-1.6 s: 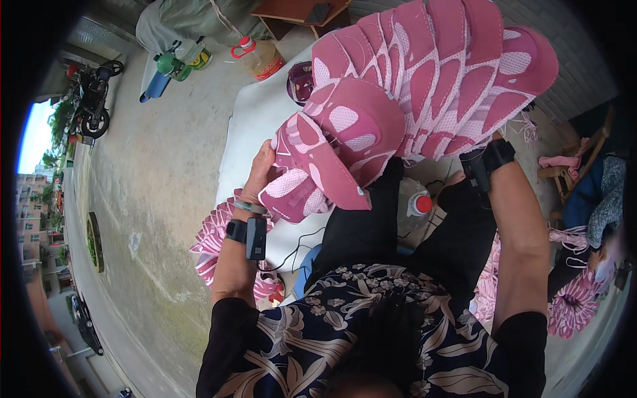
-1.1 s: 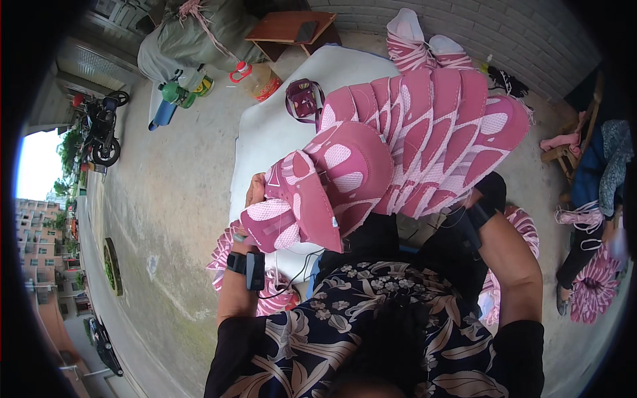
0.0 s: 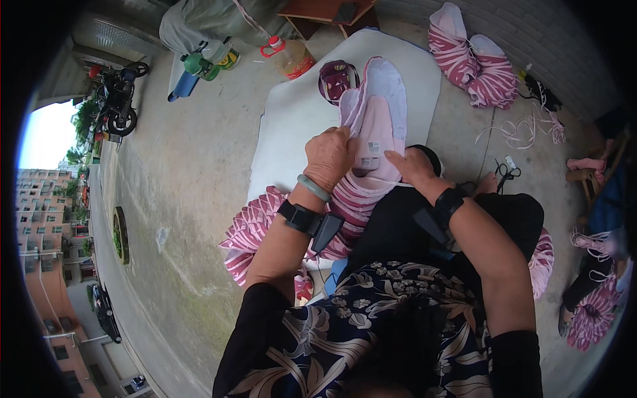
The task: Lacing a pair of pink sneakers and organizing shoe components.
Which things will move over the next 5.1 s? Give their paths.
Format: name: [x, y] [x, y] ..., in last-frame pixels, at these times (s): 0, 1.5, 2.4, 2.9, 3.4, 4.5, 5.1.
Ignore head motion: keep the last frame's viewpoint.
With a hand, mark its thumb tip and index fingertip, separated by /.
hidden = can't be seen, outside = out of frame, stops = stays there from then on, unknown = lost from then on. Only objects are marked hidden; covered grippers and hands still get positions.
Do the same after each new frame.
strung stack of pink shoe uppers: [348, 199] [400, 221] stops
pink sneaker upper: [378, 124] [455, 173] [460, 177] [465, 180] [471, 179] [480, 185] [452, 198]
left hand: [359, 144]/[347, 140] [424, 168]/[415, 148] [440, 89]/[423, 93] [476, 133]/[459, 133] [457, 103]/[439, 113] [443, 205]/[436, 193] [440, 205]/[431, 202]
right hand: [386, 156]/[402, 167] [460, 216]/[458, 202] [476, 215]/[470, 200] [479, 222]/[472, 213] [485, 221]/[477, 210] [499, 221]/[492, 205] [468, 223]/[473, 218]

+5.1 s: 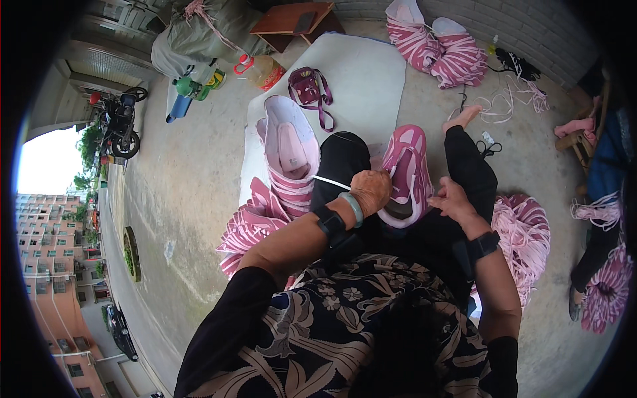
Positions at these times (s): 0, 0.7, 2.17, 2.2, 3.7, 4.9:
pale pink shoelace: hidden hidden hidden hidden [495, 138] [420, 177]
left hand: [390, 182]/[382, 180] [394, 196]/[391, 192] [494, 166]/[503, 157] [513, 166]/[525, 157] [381, 139]/[384, 145] [416, 183]/[407, 178]
right hand: [425, 197]/[434, 192] [414, 205]/[429, 198] [500, 229]/[501, 228] [501, 230]/[502, 229] [609, 156]/[609, 163] [422, 180]/[420, 174]

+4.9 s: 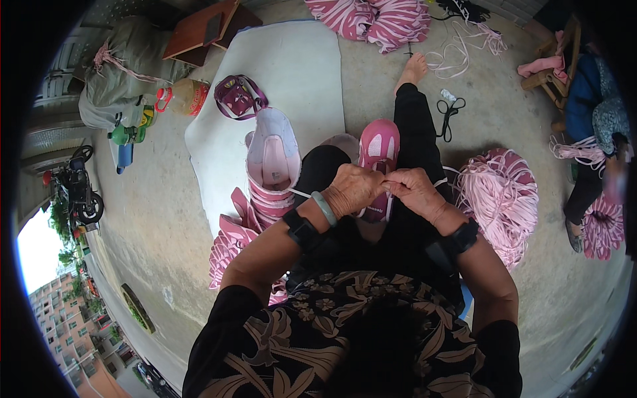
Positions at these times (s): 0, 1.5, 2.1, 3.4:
pale pink shoelace: [386, 180] [374, 162] [373, 163] [348, 158]
left hand: [383, 187]/[371, 184] [358, 184]/[350, 155] [365, 176]/[366, 163] [218, 174]/[214, 173]
right hand: [389, 184]/[385, 178] [375, 172]/[377, 167] [376, 164]/[381, 164] [385, 183]/[388, 160]

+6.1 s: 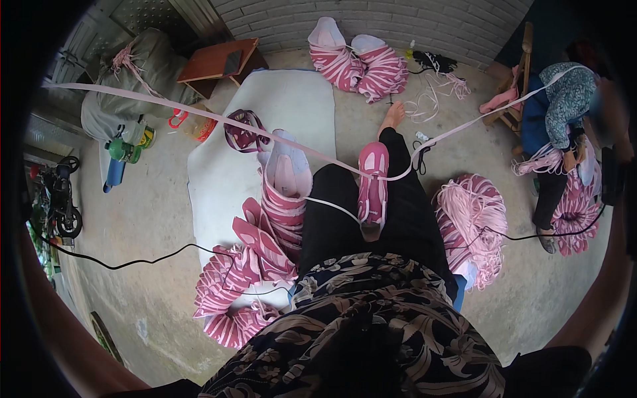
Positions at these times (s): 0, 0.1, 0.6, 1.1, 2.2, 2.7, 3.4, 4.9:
pale pink shoelace: [376, 177] [375, 176] [381, 179] [383, 171] [380, 173] [371, 178] [365, 173] [356, 167]
left hand: [122, 88]/[124, 93] [126, 89]/[124, 94] [368, 198]/[374, 192] [357, 198]/[375, 179] [356, 199]/[373, 178] [303, 146]/[300, 139] [335, 180]/[337, 183] [357, 178]/[357, 179]
right hand: [538, 80]/[540, 87] [538, 112]/[540, 121] [390, 186]/[388, 189] [386, 178]/[385, 178] [381, 181]/[381, 179] [375, 189]/[387, 182] [380, 184]/[383, 176] [369, 193]/[368, 169]

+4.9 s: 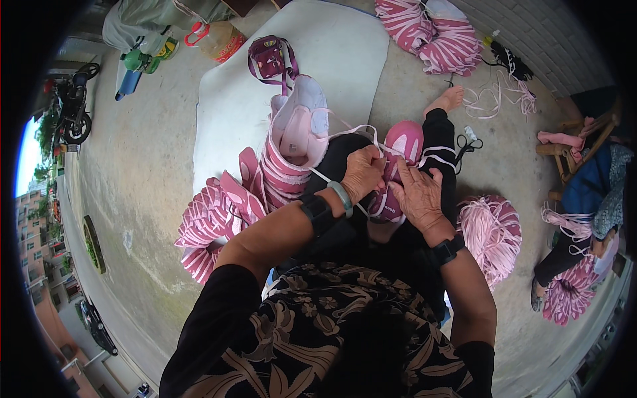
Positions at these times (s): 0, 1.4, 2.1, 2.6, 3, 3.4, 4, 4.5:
pale pink shoelace: [388, 150] [394, 146] [401, 150] [402, 156] [400, 159] [403, 170] [411, 174] [407, 174]
left hand: [384, 163]/[384, 164] [385, 179]/[384, 156] [382, 171]/[382, 157] [384, 164]/[392, 158] [386, 169]/[391, 162] [387, 169]/[385, 153] [392, 169]/[398, 161] [384, 156]/[386, 152]
right hand: [392, 187]/[401, 158] [396, 171]/[401, 153] [396, 172]/[401, 147] [403, 175]/[398, 160] [397, 175]/[398, 176] [482, 262]/[482, 270] [426, 204]/[433, 192] [420, 212]/[424, 213]

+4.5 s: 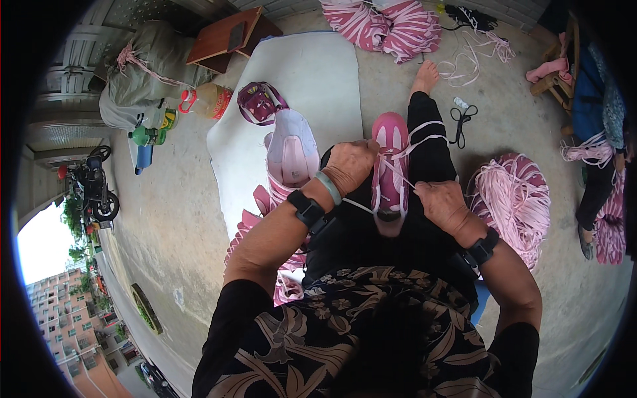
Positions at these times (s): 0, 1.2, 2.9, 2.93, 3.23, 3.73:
pale pink shoelace: [396, 161] [399, 155] [396, 148] [395, 148] [396, 150] [405, 145]
left hand: [369, 153]/[370, 149] [374, 160]/[367, 149] [386, 159]/[368, 121] [386, 159]/[368, 121] [383, 161]/[375, 131] [390, 168]/[391, 163]
right hand: [421, 193]/[425, 193] [406, 174]/[413, 169] [400, 169]/[400, 147] [401, 169]/[399, 148] [403, 167]/[396, 154] [403, 168]/[397, 159]

